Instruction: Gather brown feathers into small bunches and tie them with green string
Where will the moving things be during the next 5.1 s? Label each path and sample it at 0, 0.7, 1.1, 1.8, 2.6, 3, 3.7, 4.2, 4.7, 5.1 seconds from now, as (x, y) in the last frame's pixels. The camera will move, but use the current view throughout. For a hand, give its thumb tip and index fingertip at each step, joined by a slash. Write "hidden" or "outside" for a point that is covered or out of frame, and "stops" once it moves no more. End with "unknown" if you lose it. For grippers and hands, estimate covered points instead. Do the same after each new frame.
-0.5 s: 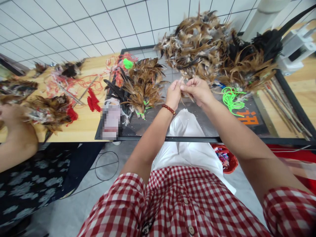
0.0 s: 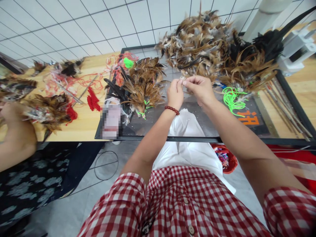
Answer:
small bunch of brown feathers: (182, 86) (184, 86) (183, 86) (184, 86) (186, 87) (185, 86) (175, 86) (176, 87) (177, 89) (178, 90)
right hand: (178, 81)/(185, 84) (183, 78)/(185, 82) (186, 72)/(186, 77) (183, 76)/(187, 81) (187, 74)/(188, 80) (185, 79)/(182, 77) (188, 84)/(190, 85) (190, 81)/(191, 85) (191, 85)/(191, 87) (190, 84)/(191, 84)

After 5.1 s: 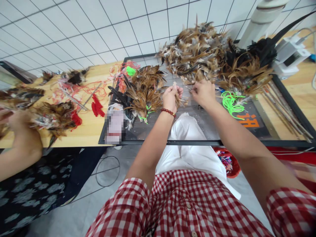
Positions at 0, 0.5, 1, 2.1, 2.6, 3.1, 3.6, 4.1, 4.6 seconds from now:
small bunch of brown feathers: (178, 95) (181, 94) (172, 91) (184, 97) (185, 96) (186, 96) (172, 95) (173, 95) (178, 95)
loose brown feather: hidden hidden hidden hidden hidden hidden hidden (194, 83) (186, 82)
left hand: (177, 81)/(178, 88) (182, 82)/(182, 86) (170, 78)/(173, 81) (185, 83)/(185, 87) (191, 84)/(188, 90) (190, 84)/(187, 91) (168, 80)/(171, 86) (169, 80)/(172, 88) (175, 79)/(177, 86)
right hand: (189, 89)/(191, 89) (181, 89)/(186, 94) (196, 91)/(192, 87) (179, 93)/(187, 86) (183, 89)/(186, 86) (187, 82)/(191, 87) (192, 95)/(187, 95) (191, 84)/(191, 80) (188, 86)/(188, 89)

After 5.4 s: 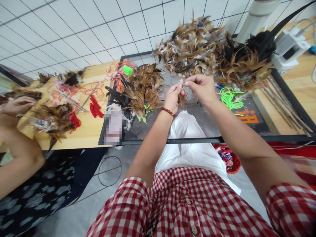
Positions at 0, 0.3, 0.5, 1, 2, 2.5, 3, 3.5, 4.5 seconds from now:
small bunch of brown feathers: (182, 93) (184, 94) (184, 94) (184, 93) (178, 94) (171, 93) (182, 88) (179, 89) (184, 97)
left hand: (184, 79)/(183, 87) (190, 83)/(187, 90) (188, 82)/(187, 89) (187, 80)/(185, 87) (180, 80)/(181, 85) (168, 77)/(172, 82) (184, 82)/(183, 88) (181, 79)/(182, 85) (190, 81)/(189, 91)
right hand: (183, 81)/(184, 84) (183, 83)/(186, 81) (188, 73)/(187, 78) (184, 76)/(187, 83) (179, 92)/(177, 97) (186, 89)/(185, 89) (187, 86)/(184, 87) (181, 84)/(184, 86) (183, 80)/(186, 86)

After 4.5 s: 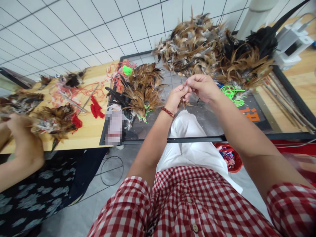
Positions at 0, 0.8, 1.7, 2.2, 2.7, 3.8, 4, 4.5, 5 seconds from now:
small bunch of brown feathers: (184, 96) (183, 95) (178, 85) (174, 87) (181, 88) (186, 91) (178, 88) (186, 93) (177, 92)
left hand: (190, 80)/(189, 90) (183, 79)/(187, 85) (178, 80)/(179, 86) (174, 82)/(177, 84) unknown
right hand: (183, 78)/(186, 85) (185, 77)/(181, 79) (184, 81)/(185, 82) (188, 91)/(186, 92) (185, 87)/(182, 83) (185, 79)/(188, 83) (196, 67)/(200, 73) (183, 80)/(187, 85) (198, 84)/(198, 82)

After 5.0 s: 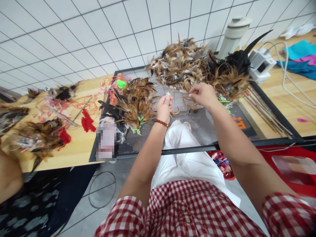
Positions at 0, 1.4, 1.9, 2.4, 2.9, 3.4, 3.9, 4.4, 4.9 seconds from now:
small bunch of brown feathers: (170, 104) (180, 100) (172, 103) (172, 102) (172, 103) (175, 103) (177, 105) (179, 105) (171, 103)
left hand: (170, 93)/(172, 99) (181, 97)/(181, 102) (168, 90)/(174, 93) (167, 92)/(171, 93) (169, 93)/(172, 98) (175, 92)/(177, 98) (177, 92)/(179, 98) (179, 93)/(180, 100) (167, 91)/(171, 95)
right hand: (189, 96)/(189, 94) (179, 86)/(179, 92) (172, 101)/(175, 106) (169, 101)/(171, 89) (171, 96)/(174, 93) (174, 96)/(177, 98) (176, 89)/(178, 90) (177, 86)/(180, 93) (179, 91)/(180, 91)

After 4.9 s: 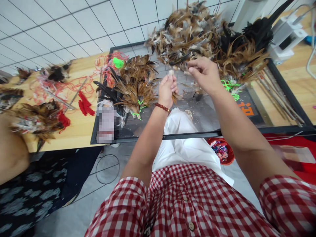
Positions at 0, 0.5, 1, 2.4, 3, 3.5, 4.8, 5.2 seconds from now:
small bunch of brown feathers: (173, 86) (174, 83) (173, 86) (180, 91) (172, 88) (171, 89) (176, 87) (176, 87)
left hand: (170, 71)/(175, 77) (173, 71)/(174, 80) (171, 70)/(173, 78) (185, 73)/(185, 84) (170, 76)/(172, 83) (169, 69)/(172, 82) (174, 72)/(178, 76) (176, 72)/(178, 78)
right hand: (184, 71)/(185, 72) (182, 84)/(183, 85) (184, 68)/(187, 74) (177, 75)/(181, 80) (189, 77)/(190, 78) (189, 92)/(195, 90) (170, 82)/(181, 88) (171, 84)/(181, 87)

